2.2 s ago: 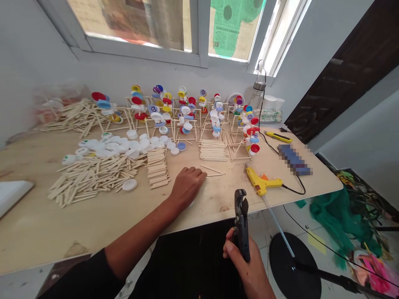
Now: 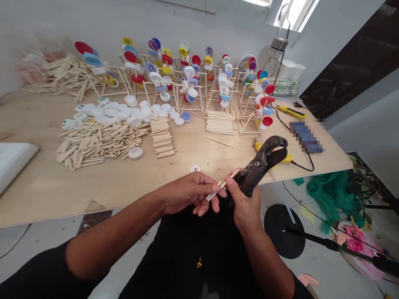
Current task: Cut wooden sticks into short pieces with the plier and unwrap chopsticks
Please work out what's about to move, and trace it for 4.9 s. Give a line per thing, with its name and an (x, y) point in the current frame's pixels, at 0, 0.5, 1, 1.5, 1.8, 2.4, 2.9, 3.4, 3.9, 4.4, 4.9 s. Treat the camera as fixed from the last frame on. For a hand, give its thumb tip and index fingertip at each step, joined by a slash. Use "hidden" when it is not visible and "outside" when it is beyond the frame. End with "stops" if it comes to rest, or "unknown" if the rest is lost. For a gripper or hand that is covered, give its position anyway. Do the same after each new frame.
black cutting pliers: (261, 164) (261, 166) (247, 184) (222, 198) (221, 196) (221, 194) (220, 194) stops
thin wooden stick: (223, 184) (223, 186) (212, 168) (216, 171) (220, 176) (219, 179) (217, 179) stops
left hand: (226, 190)/(227, 199) (226, 190)/(227, 203) (212, 175)/(210, 187) (210, 180)/(207, 193) (215, 184)/(212, 195) (212, 185)/(201, 196) (211, 184)/(200, 194) (212, 182)/(200, 193) (200, 182)/(207, 180) (202, 183)/(207, 180) (203, 182)/(207, 179)
right hand: (228, 178)/(232, 176) (229, 178)/(232, 176) (228, 202)/(227, 196) (213, 222)/(213, 213) (212, 220)/(212, 212) (212, 217)/(213, 212) (210, 213)/(215, 218) (209, 210)/(216, 218) (208, 209)/(213, 218) (207, 210)/(211, 219) (207, 209)/(210, 218)

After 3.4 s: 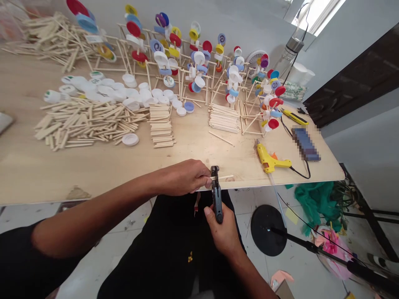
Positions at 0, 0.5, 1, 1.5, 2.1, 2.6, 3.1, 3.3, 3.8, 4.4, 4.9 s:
black cutting pliers: (216, 192) (215, 192) (214, 192) (214, 193) (213, 194) (214, 195) (214, 197) (214, 198) (212, 202) (211, 198) (211, 203)
thin wooden stick: (218, 178) (218, 177) (216, 177) (216, 178) (216, 179) (216, 180) (217, 182) (217, 181) (217, 187) (217, 182) (215, 188)
left hand: (212, 181)/(199, 192) (200, 180)/(207, 178) (201, 181)/(206, 178) (203, 180)/(206, 177) (202, 180)/(206, 177) (199, 183)/(206, 184) (200, 184)/(206, 186) (201, 182)/(206, 184) (208, 191)/(208, 206) (198, 187)/(206, 184) (204, 193)/(205, 207)
right hand: (205, 208)/(210, 218) (204, 208)/(208, 217) (202, 208)/(205, 217) (202, 208)/(204, 216) (202, 206)/(204, 216) (203, 214)/(205, 220) (201, 222)/(205, 225) (200, 223)/(204, 227) (202, 226)/(208, 221) (200, 220)/(207, 222) (202, 225)/(208, 220)

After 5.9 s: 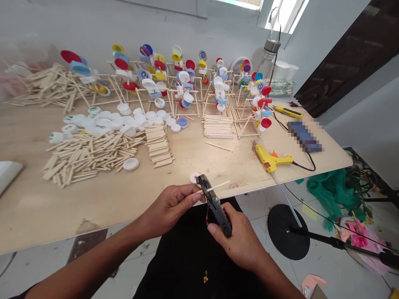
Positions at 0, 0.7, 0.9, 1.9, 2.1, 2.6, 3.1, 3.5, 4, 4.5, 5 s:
black cutting pliers: (213, 203) (213, 195) (213, 195) (213, 195) (213, 196) (214, 198) (212, 190) (213, 186) (220, 175) (229, 176) (245, 176)
thin wooden stick: (213, 188) (214, 178) (214, 178) (214, 178) (213, 178) (213, 181) (211, 172) (211, 169) (188, 168) (200, 177) hidden
left hand: (201, 193)/(206, 207) (200, 187)/(204, 183) (200, 187)/(205, 190) (199, 188)/(205, 186) (199, 187)/(205, 187) (203, 188)/(198, 202) (202, 180)/(202, 189) (201, 177)/(204, 183) (188, 171)/(192, 171) (196, 175)/(202, 176) (212, 149)/(213, 150)
right hand: (209, 228)/(214, 222) (210, 216)/(215, 220) (208, 217)/(212, 214) (208, 217)/(215, 219) (208, 219)/(214, 218) (209, 221)/(216, 219) (209, 209)/(215, 212) (212, 202)/(219, 204) (216, 193)/(224, 197) (222, 195)/(227, 196) (232, 194)/(233, 195)

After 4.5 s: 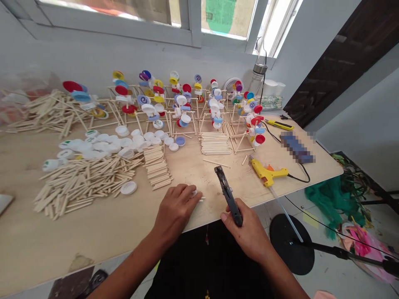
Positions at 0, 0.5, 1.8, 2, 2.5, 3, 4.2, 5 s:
black cutting pliers: (228, 194) (244, 193) (250, 179) (253, 181) (249, 180) (249, 176) (244, 211) (225, 218)
thin wooden stick: (217, 164) (220, 165) (222, 209) (224, 212) (221, 212) (220, 204) (206, 191) (221, 204)
left hand: (196, 196)/(202, 195) (210, 167)/(212, 167) (226, 210)/(224, 218) (228, 214)/(226, 222) (224, 216)/(221, 223) (223, 207)/(222, 216) (204, 199)/(202, 209) (212, 209)/(204, 226)
right hand: (223, 215)/(228, 216) (232, 213)/(233, 214) (226, 198)/(228, 197) (228, 200)/(231, 199) (225, 199)/(227, 199) (226, 194)/(227, 194) (232, 237)/(231, 228) (217, 247)/(218, 239)

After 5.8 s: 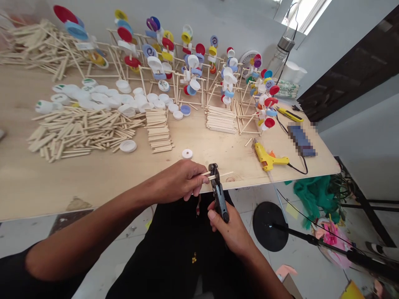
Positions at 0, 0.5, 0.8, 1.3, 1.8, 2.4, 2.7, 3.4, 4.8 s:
left hand: (210, 180)/(198, 194) (209, 181)/(198, 194) (210, 181)/(197, 194) (208, 179)/(197, 192) (200, 181)/(206, 178) (202, 176)/(206, 175) (203, 179)/(205, 183) (209, 177)/(205, 188) (206, 177)/(202, 189)

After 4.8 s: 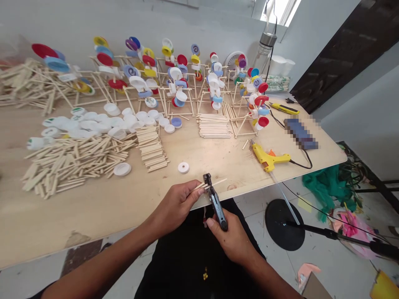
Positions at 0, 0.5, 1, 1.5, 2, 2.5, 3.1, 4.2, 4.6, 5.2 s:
black cutting pliers: (214, 200) (214, 199) (215, 198) (215, 199) (214, 197) (215, 197) (214, 196) (219, 194) (225, 193) (218, 205)
thin wooden stick: (213, 184) (212, 182) (212, 181) (212, 183) (211, 181) (213, 181) (210, 179) (184, 176) (203, 160) (187, 175)
white bottle cap with a hole: (183, 167) (183, 167) (183, 167) (183, 167) (183, 167) (183, 167) (183, 167) (182, 167) (208, 156) (208, 156)
left hand: (204, 190)/(203, 203) (200, 191)/(202, 199) (206, 186)/(205, 198) (206, 187)/(206, 198) (203, 186)/(205, 197) (202, 188)/(203, 197) (203, 187)/(199, 199) (180, 182)/(184, 178) (204, 161)/(209, 161) (189, 178)/(192, 181)
right hand: (206, 220)/(214, 228) (205, 221)/(211, 224) (207, 220)/(212, 224) (206, 222)/(212, 226) (207, 217)/(214, 225) (207, 219)/(213, 224) (208, 216)/(215, 223) (210, 213)/(218, 225) (214, 211)/(221, 227) (215, 213)/(203, 227)

